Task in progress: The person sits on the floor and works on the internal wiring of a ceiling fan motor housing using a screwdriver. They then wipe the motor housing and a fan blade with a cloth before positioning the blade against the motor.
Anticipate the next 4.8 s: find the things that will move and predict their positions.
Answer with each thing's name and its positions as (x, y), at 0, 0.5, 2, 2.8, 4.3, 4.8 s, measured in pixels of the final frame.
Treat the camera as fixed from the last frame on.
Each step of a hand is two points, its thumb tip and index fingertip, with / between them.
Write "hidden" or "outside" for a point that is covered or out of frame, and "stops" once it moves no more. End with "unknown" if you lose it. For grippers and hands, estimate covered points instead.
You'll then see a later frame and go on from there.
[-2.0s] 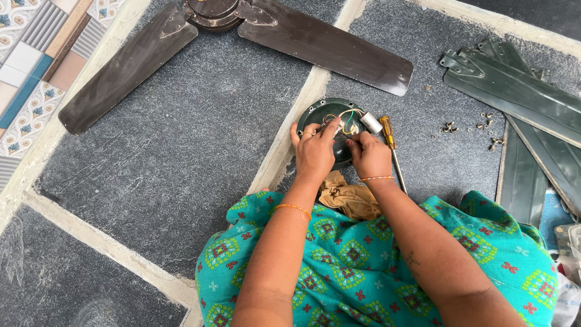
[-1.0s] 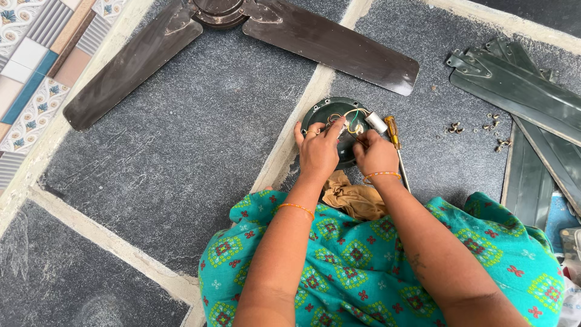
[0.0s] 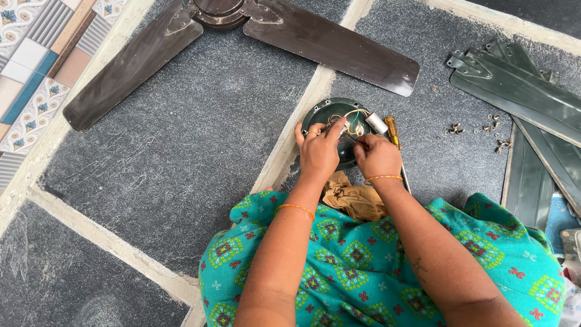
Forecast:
right hand: (355, 145)/(359, 139) (355, 141)/(360, 142) (355, 144)/(360, 142) (353, 138)/(354, 150) (356, 143)/(360, 140) (352, 147)/(357, 143)

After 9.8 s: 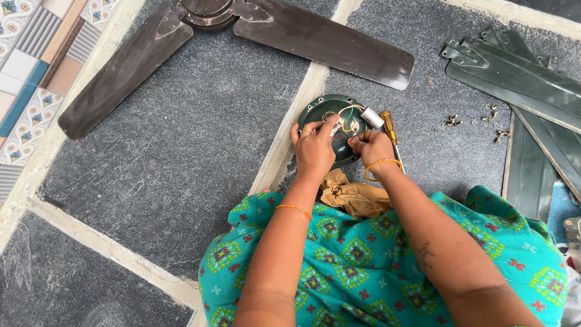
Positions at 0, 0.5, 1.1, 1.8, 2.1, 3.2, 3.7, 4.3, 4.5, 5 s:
white cylindrical capacitor: (372, 118) (372, 118) (372, 118) (368, 102) (333, 117) (312, 130) (315, 130) (318, 131) stops
small thin brown screwdriver: (358, 140) (360, 141) (375, 155) (376, 175) stops
left hand: (329, 138)/(338, 118) (329, 139)/(339, 119) (333, 142)/(330, 113) (315, 132)/(304, 109) (315, 126)/(310, 115) (314, 133)/(308, 112) (316, 133)/(308, 107) (318, 130)/(311, 112) stops
right hand: (350, 142)/(352, 145) (353, 137)/(352, 148) (371, 159)/(387, 156) (366, 109)/(378, 100) (335, 127)/(342, 112) (336, 131)/(339, 130) (329, 144)/(335, 143) (340, 135)/(337, 136) stops

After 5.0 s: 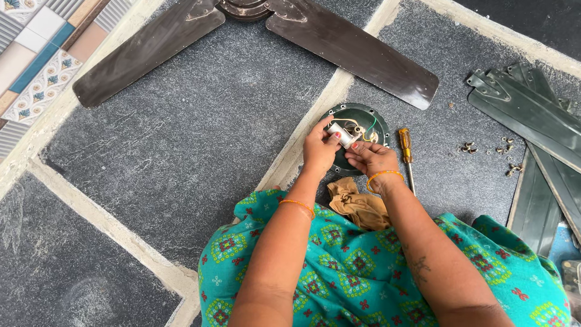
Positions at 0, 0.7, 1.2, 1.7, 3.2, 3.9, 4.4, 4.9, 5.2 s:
white cylindrical capacitor: (340, 134) (343, 137) (346, 142) (358, 144) (362, 145) (356, 126) stops
tan cloth: (359, 205) (359, 205) (359, 205) (359, 205) (359, 205) (359, 205) (361, 188) (331, 171) (340, 157)
left hand: (339, 135)/(334, 117) (340, 138)/(335, 122) (339, 134)/(338, 125) (351, 147)/(345, 134) (356, 152)/(344, 122) (322, 136)/(298, 114) (352, 190)/(344, 159) (329, 170)/(325, 165) (341, 159)/(340, 152)
right hand: (356, 145)/(354, 145) (354, 146)/(352, 144) (357, 145)/(355, 147) (353, 154)/(370, 147) (366, 156)/(375, 145) (355, 169)/(369, 169) (354, 168)/(361, 164) (350, 173)/(363, 153) (353, 170)/(360, 150)

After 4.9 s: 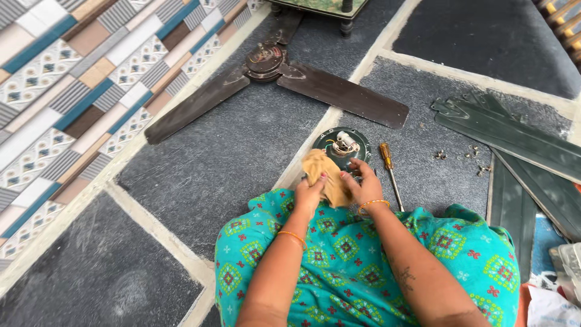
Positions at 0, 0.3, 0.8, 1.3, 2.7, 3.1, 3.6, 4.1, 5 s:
tan cloth: (327, 177) (332, 163) (370, 130) (410, 91) (402, 154) (367, 154) (360, 145) (336, 136) (346, 150)
left hand: (325, 176)/(323, 174) (329, 160)/(330, 159) (371, 102)/(358, 95) (401, 50)/(384, 67) (393, 194)/(387, 137) (340, 158)/(336, 149) (347, 147)/(356, 150) (309, 142)/(328, 138) (334, 151)/(334, 150)
right hand: (340, 174)/(350, 159) (342, 171)/(348, 157) (411, 133)/(447, 115) (398, 130)/(406, 109) (376, 142)/(384, 134) (375, 155)/(373, 144) (373, 145)/(370, 131) (344, 156)/(343, 140) (351, 148)/(368, 120)

